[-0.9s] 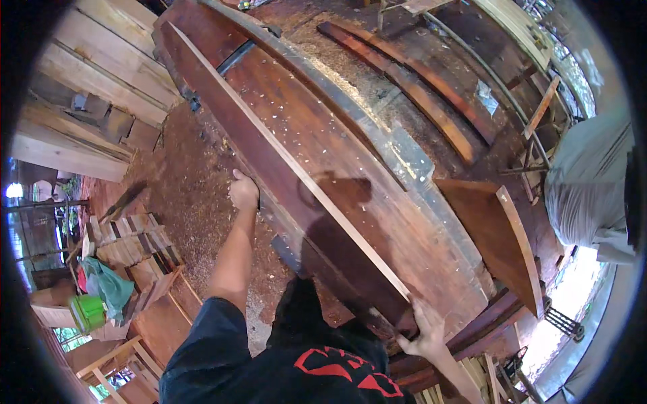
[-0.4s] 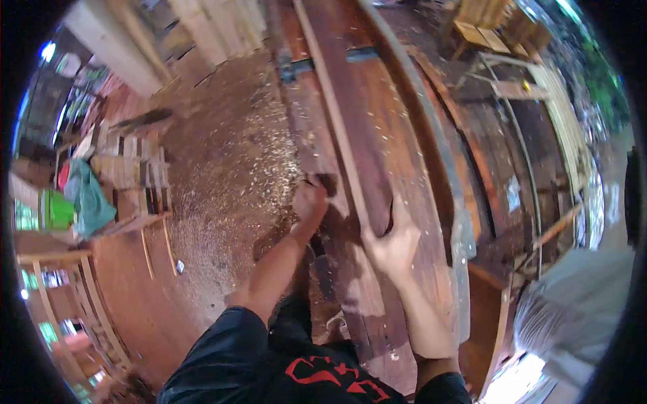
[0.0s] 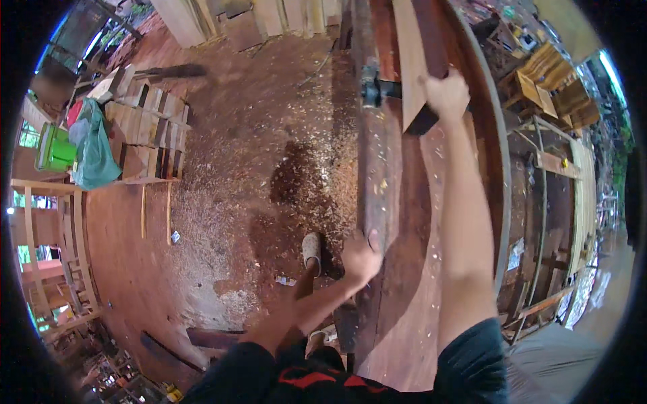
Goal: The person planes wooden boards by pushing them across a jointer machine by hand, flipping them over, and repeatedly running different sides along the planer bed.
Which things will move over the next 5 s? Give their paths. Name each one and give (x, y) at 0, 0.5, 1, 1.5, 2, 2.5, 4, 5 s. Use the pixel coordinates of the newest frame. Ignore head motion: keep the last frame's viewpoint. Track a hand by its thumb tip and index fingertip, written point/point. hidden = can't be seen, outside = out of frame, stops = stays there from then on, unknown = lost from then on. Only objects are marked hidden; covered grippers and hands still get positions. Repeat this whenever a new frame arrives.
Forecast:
long dark reddish wooden board: (420, 42) (396, 4) (375, 32) (420, 288) outside outside (453, 316) (470, 299)
left hand: (372, 227)/(359, 233) (379, 232)/(365, 237) (376, 222)/(367, 226) (316, 236)/(321, 245) (407, 355)/(388, 335) (472, 331)/(454, 325) (488, 268)/(467, 256) (501, 195)/(468, 176)
right hand: (422, 71)/(446, 70) (404, 14)/(426, 20) (360, 120)/(398, 125) (359, 367)/(385, 357) outside outside outside outside

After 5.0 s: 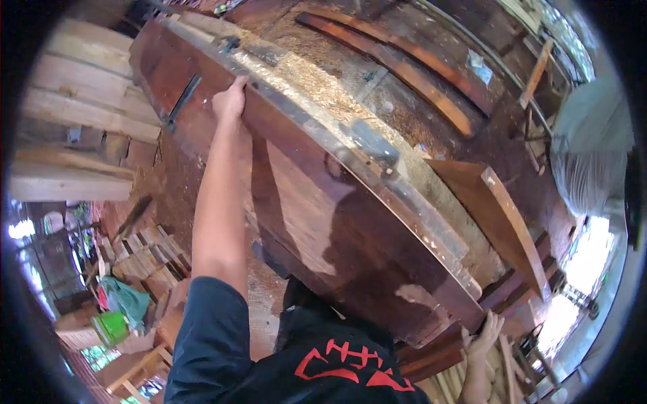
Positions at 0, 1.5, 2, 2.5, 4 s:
long dark reddish wooden board: (301, 151) (286, 128) (242, 94) (208, 81) (127, 101)
left hand: (245, 72)/(232, 91) (275, 93)/(277, 112) (234, 59)/(244, 70) (184, 157)/(181, 169) (227, 144)/(230, 153)
right hand: (461, 326)/(486, 307) (426, 270)/(424, 254) (379, 222)/(371, 194) (276, 118)/(256, 90) (136, 121)/(138, 99)

